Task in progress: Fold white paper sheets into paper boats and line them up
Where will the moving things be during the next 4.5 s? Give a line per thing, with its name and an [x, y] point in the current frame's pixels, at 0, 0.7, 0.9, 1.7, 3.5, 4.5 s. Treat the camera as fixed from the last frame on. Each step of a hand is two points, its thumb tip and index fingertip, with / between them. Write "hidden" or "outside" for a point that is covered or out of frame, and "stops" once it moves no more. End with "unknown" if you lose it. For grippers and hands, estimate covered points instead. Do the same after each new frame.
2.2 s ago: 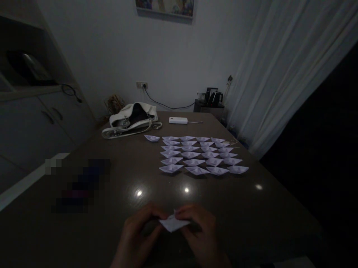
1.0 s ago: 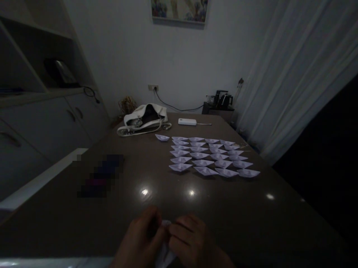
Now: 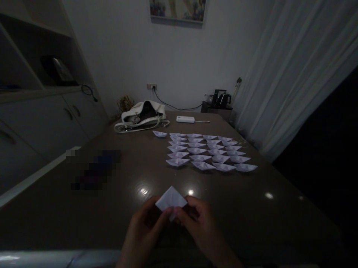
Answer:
folded white paper boat: [171, 201] [178, 218] [177, 220] [176, 220] [182, 237] [189, 158]
left hand: [173, 208]/[171, 206] [172, 214]/[175, 216] [173, 225]/[174, 223] [165, 210]/[165, 218] [172, 243]/[181, 238] [190, 160]/[191, 155]
right hand: [174, 208]/[176, 216] [184, 211]/[179, 206] [184, 223]/[179, 222] [185, 211]/[186, 216] [187, 243]/[181, 234] [190, 155]/[188, 152]

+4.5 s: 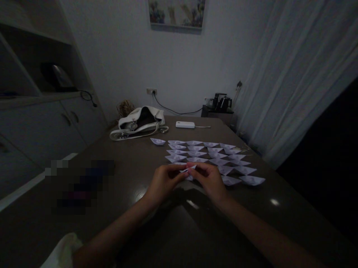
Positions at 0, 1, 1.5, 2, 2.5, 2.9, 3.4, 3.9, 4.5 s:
left hand: [190, 173]/[190, 167] [191, 174]/[193, 173] [189, 176]/[190, 179] [187, 174]/[187, 174] [184, 170]/[184, 175] [185, 170]/[184, 176] [187, 169]/[189, 170] [187, 169]/[186, 166] [189, 175]/[186, 168]
right hand: [189, 168]/[187, 164] [190, 168]/[191, 169] [189, 169]/[188, 171] [188, 169]/[185, 173] [193, 166]/[190, 167] [186, 172]/[190, 181] [187, 178]/[190, 186] [188, 173]/[187, 170] [189, 172]/[187, 166]

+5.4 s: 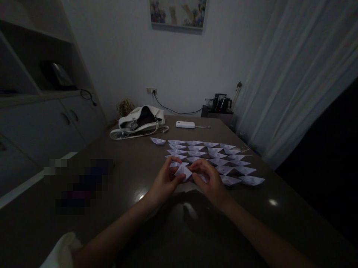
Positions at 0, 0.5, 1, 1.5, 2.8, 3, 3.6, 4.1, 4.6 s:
folded white paper boat: [183, 173] [186, 177] [186, 170] [183, 170] [181, 182] [185, 178] [183, 175] stops
left hand: [190, 175]/[182, 164] [187, 172]/[185, 175] [178, 160]/[177, 164] [177, 158]/[176, 162] [182, 180]/[183, 180] [183, 180]/[186, 179] [186, 182]/[183, 173] [184, 185]/[181, 180] [183, 185]/[176, 184]
right hand: [191, 172]/[188, 169] [188, 172]/[187, 174] [197, 164]/[196, 166] [188, 173]/[189, 172] [184, 188]/[183, 188] [186, 182]/[186, 184] [187, 179]/[189, 178] [187, 182]/[188, 181] [188, 180]/[186, 184]

